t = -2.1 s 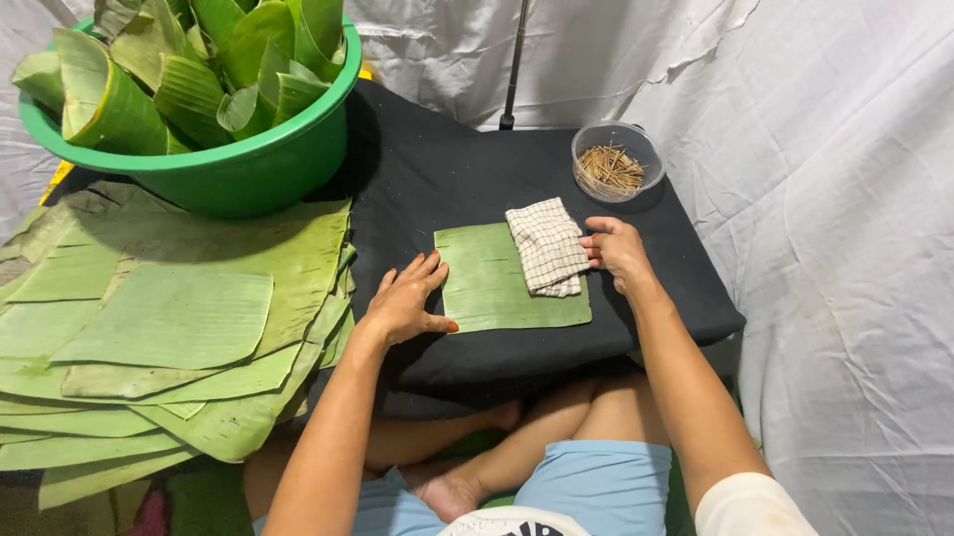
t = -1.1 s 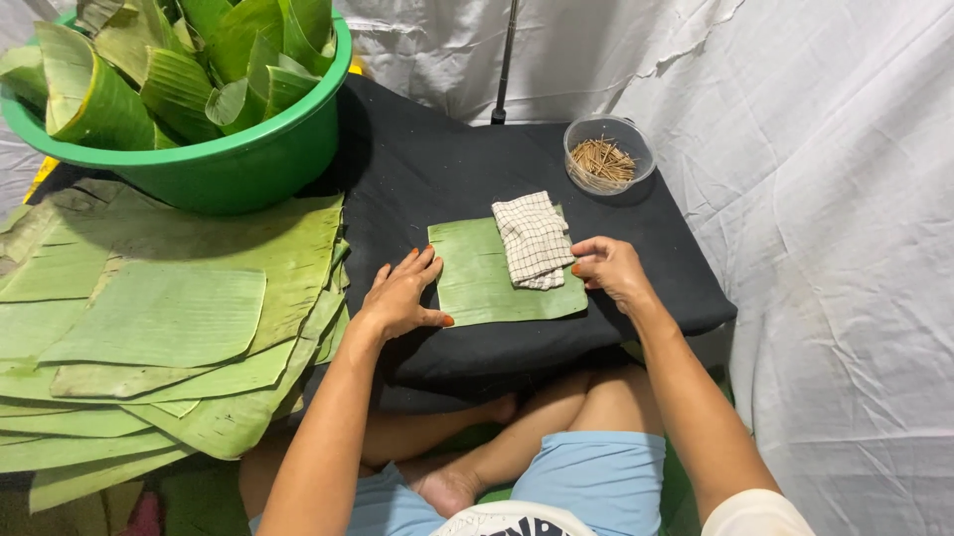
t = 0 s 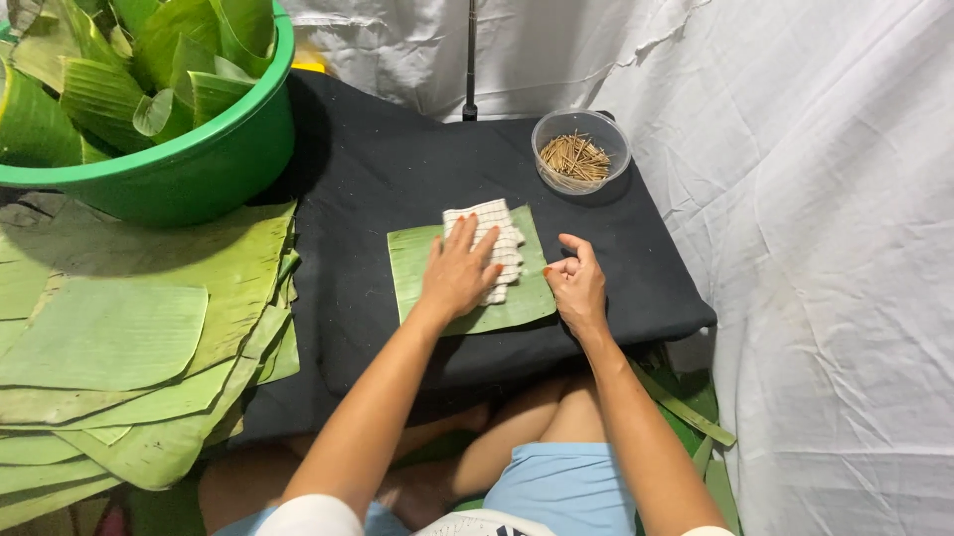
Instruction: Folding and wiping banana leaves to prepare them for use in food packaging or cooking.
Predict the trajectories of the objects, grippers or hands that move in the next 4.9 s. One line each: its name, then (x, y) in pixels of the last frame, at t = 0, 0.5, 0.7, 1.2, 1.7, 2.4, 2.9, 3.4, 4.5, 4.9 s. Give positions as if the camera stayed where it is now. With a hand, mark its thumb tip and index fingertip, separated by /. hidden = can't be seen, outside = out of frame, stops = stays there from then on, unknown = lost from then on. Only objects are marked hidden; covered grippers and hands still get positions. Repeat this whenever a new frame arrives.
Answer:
checkered white cloth: (483, 249) (479, 263) (509, 265) (426, 268) (483, 266) (474, 263) (451, 266) (481, 263) (496, 263) (435, 267)
left hand: (500, 268)/(494, 231) (500, 278)/(492, 242) (529, 283)/(522, 246) (448, 292)/(437, 257) (514, 292)/(503, 251) (513, 285)/(502, 247) (486, 288)/(478, 250) (516, 290)/(510, 251) (532, 287)/(524, 247) (474, 287)/(461, 249)
right hand: (550, 275)/(561, 240) (553, 275)/(557, 246) (553, 273)/(558, 242) (553, 273)/(554, 249) (552, 278)/(543, 260) stops

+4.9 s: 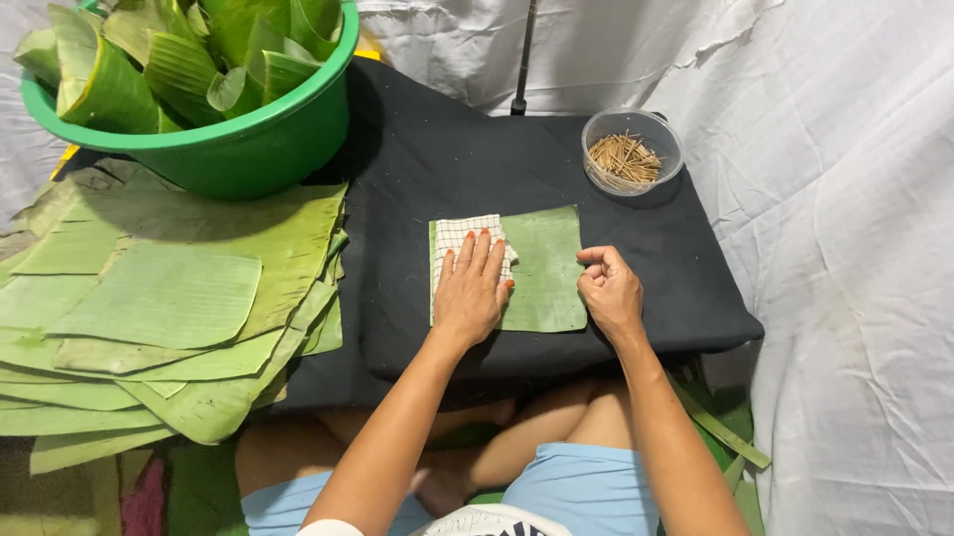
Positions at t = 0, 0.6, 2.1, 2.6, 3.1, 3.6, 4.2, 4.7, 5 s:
checkered white cloth: (471, 259) (513, 259) (548, 276) (615, 273) (635, 274) stops
square banana leaf piece: (507, 271) (505, 273) (506, 274) (506, 274) (494, 281) (489, 277) (504, 213) (508, 252) (497, 268)
left hand: (509, 282)/(498, 244) (549, 287)/(543, 247) (479, 288)/(467, 255) (465, 297)/(444, 259) (415, 277)/(423, 260) (410, 282)/(415, 264) (414, 231)/(422, 219) (412, 250)/(420, 240) (415, 274)/(422, 256)
right hand: (586, 284)/(579, 262) (585, 283)/(580, 259) (567, 283)/(572, 264) (648, 269)/(646, 260) (574, 261)/(575, 236) (558, 271)/(579, 231) (576, 227)/(583, 208) (577, 239)/(579, 226) (570, 260)/(565, 250)

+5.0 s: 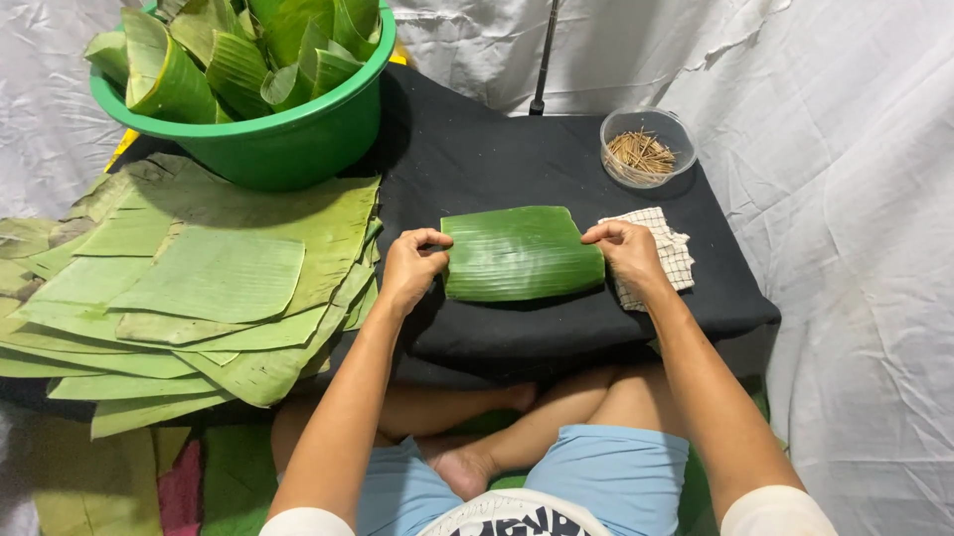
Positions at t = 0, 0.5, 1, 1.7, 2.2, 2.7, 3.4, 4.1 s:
checkered white cloth: (653, 256) (653, 256) (644, 254) (488, 245) (532, 239) (527, 246) (535, 264) (559, 267)
right hand: (589, 247)/(585, 237) (583, 261)/(575, 243) (624, 240)/(614, 221) (465, 256)/(454, 236) (511, 243)/(505, 225) (509, 258)/(498, 236) (526, 291)/(505, 273) (547, 290)/(528, 269)

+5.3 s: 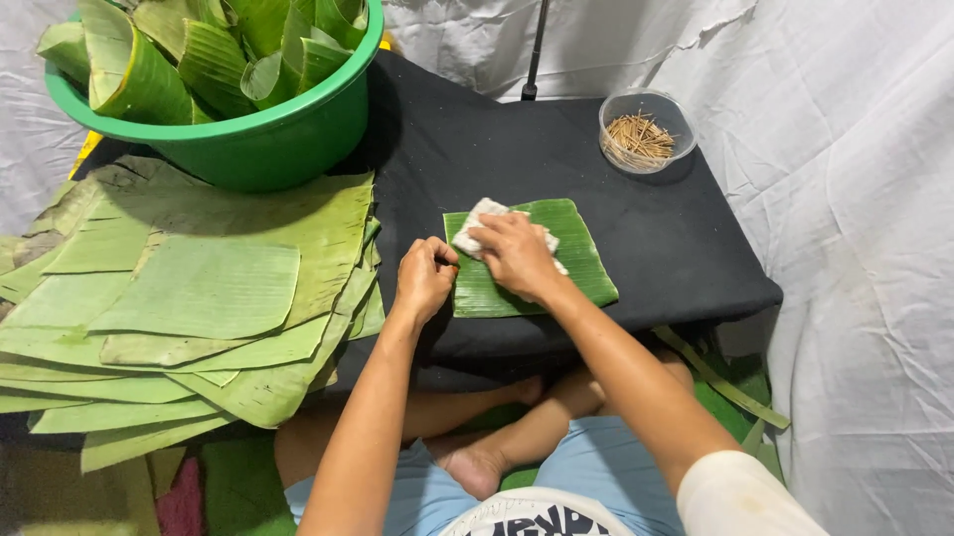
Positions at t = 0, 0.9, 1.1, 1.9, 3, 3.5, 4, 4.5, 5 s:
checkered white cloth: (504, 238) (600, 264) (647, 237) (672, 256) stops
square banana leaf piece: (525, 261) (524, 259) (526, 259) (527, 260) (529, 253) (535, 219) (529, 247) (532, 256) (519, 247)
left hand: (452, 272)/(454, 266) (456, 273)/(457, 267) (453, 270)/(457, 260) (451, 265)/(439, 234) (458, 255)/(456, 228) (452, 240)/(460, 226) (463, 267)/(449, 223) (453, 228)/(445, 224) (454, 255)/(452, 224)
right hand: (483, 254)/(469, 234) (585, 276)/(564, 265) (634, 244)/(612, 232) (597, 243)/(588, 217) (595, 231)/(601, 191) (610, 217)/(599, 185) (593, 242)/(602, 194) (592, 240)/(576, 207) (583, 229)/(579, 197)

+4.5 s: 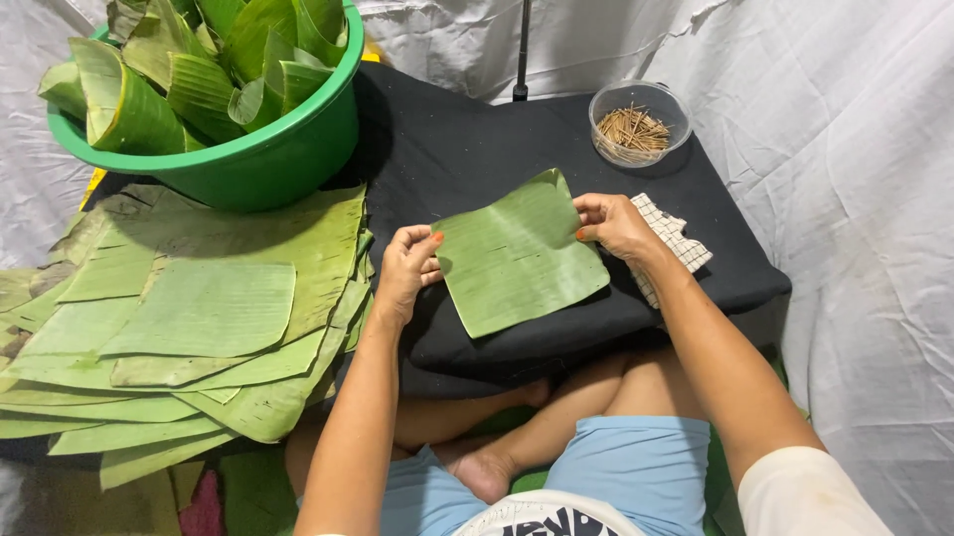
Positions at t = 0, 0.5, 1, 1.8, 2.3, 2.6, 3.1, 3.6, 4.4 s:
square banana leaf piece: (520, 258) (506, 249) (502, 269) (495, 279) (498, 281) (495, 282) (499, 264) (502, 269) (510, 272)
left hand: (438, 234)/(431, 230) (441, 260)/(438, 229) (449, 250)/(454, 233) (447, 260)/(468, 237) (446, 253)/(457, 240) (452, 257)/(456, 246) (450, 255)/(449, 230) (450, 254)/(454, 236) (448, 252)/(451, 245)
right hand: (580, 237)/(562, 206) (569, 227)/(564, 195) (563, 226)/(554, 212) (524, 248)/(525, 246) (523, 260)/(517, 256) (524, 261)/(520, 266) (547, 219)/(560, 205) (524, 251)/(535, 215) (521, 261)/(519, 247)

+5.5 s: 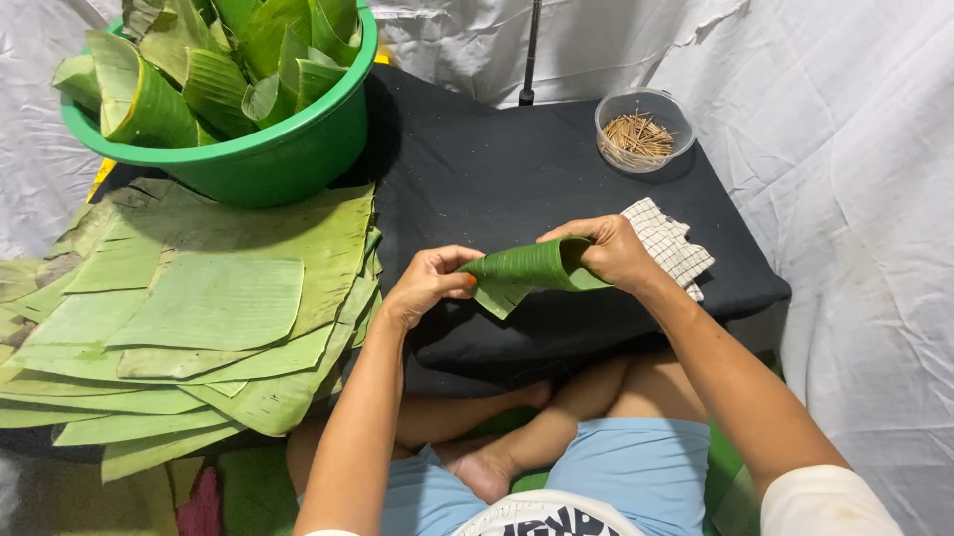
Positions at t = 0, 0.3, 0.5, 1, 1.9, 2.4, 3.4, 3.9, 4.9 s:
square banana leaf piece: (529, 270) (524, 273) (523, 275) (508, 245) (505, 209) (532, 234) (523, 249) (521, 253) (532, 226)
left hand: (475, 281)/(484, 257) (481, 292)/(493, 281) (476, 288)/(501, 277) (487, 279)/(489, 253) (490, 234)/(480, 193) (529, 264)/(526, 216) (525, 256)/(506, 252) (537, 236)/(524, 245) (539, 234)/(528, 223)
right hand: (566, 253)/(544, 242) (567, 250)/(530, 246) (562, 249)/(526, 248) (546, 221)/(535, 197) (571, 177)/(580, 170) (562, 216)/(567, 195) (522, 290)/(523, 231) (534, 298)/(534, 251) (576, 239)/(573, 223)

